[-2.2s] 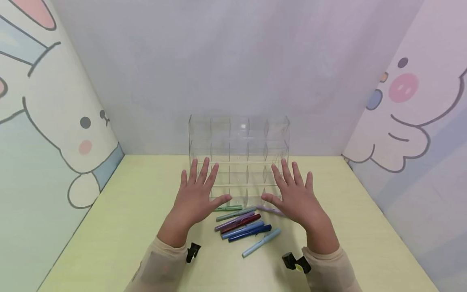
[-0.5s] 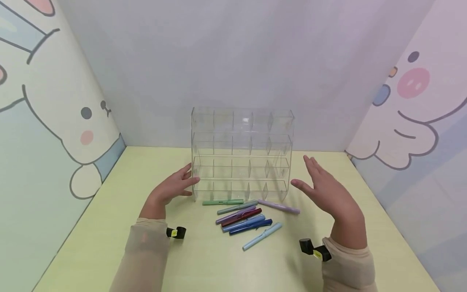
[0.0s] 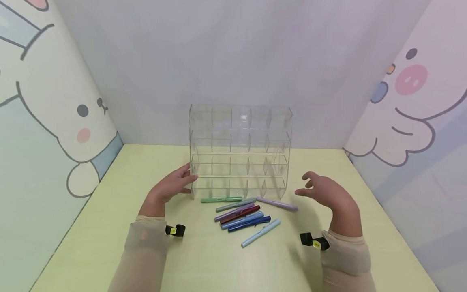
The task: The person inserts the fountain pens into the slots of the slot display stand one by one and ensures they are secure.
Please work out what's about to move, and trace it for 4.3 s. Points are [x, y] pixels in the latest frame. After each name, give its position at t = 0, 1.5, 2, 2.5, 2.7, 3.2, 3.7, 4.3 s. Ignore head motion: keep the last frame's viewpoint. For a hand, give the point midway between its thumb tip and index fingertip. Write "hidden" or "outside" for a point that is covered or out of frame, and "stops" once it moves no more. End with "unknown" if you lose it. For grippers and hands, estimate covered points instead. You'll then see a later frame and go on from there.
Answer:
lavender fountain pen: [277, 204] [279, 195] [283, 187] [284, 172] [286, 165] [285, 154] [283, 138] [276, 119]
right hand: [300, 188] [296, 199] [296, 186] [298, 167] [300, 161] [301, 150] [298, 133] [291, 111]

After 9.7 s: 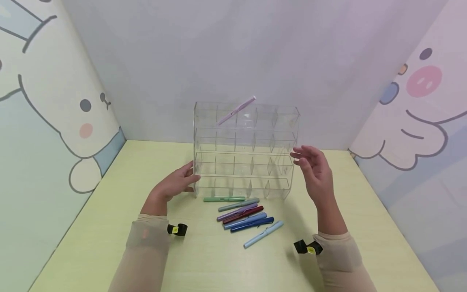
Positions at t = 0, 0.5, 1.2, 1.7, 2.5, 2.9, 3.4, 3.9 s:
pale sky-blue fountain pen: [263, 234] [263, 234] [263, 234] [264, 234] [264, 223] [266, 211] [267, 186] [272, 160]
right hand: [304, 154] [282, 181] [275, 220] [279, 230] [283, 224] [283, 209] [280, 181] [285, 149]

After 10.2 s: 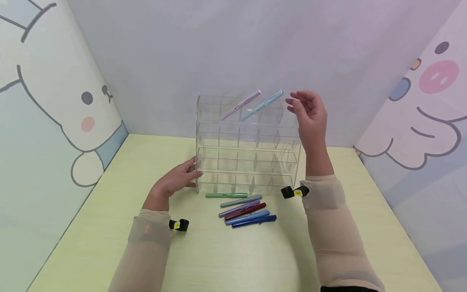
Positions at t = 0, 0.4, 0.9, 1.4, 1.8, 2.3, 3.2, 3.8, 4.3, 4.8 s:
dark blue fountain pen: [254, 222] [254, 222] [254, 222] [254, 222] [254, 222] [254, 222] [254, 222] [255, 220] [253, 214] [256, 200]
right hand: [298, 95] [305, 108] [307, 127] [311, 142] [307, 151] [279, 178] [272, 221] [275, 219] [268, 210] [262, 189]

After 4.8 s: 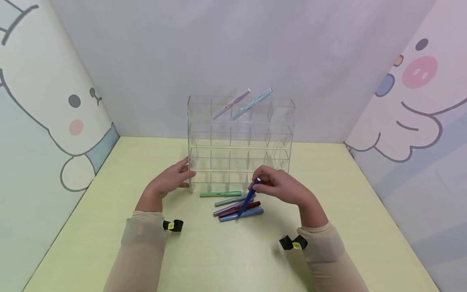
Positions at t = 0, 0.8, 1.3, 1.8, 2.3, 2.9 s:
dark blue fountain pen: [249, 198] [270, 161] [277, 154] [282, 146] [290, 130] [297, 113]
right hand: [254, 186] [287, 147] [296, 141] [304, 135] [314, 119] [321, 100]

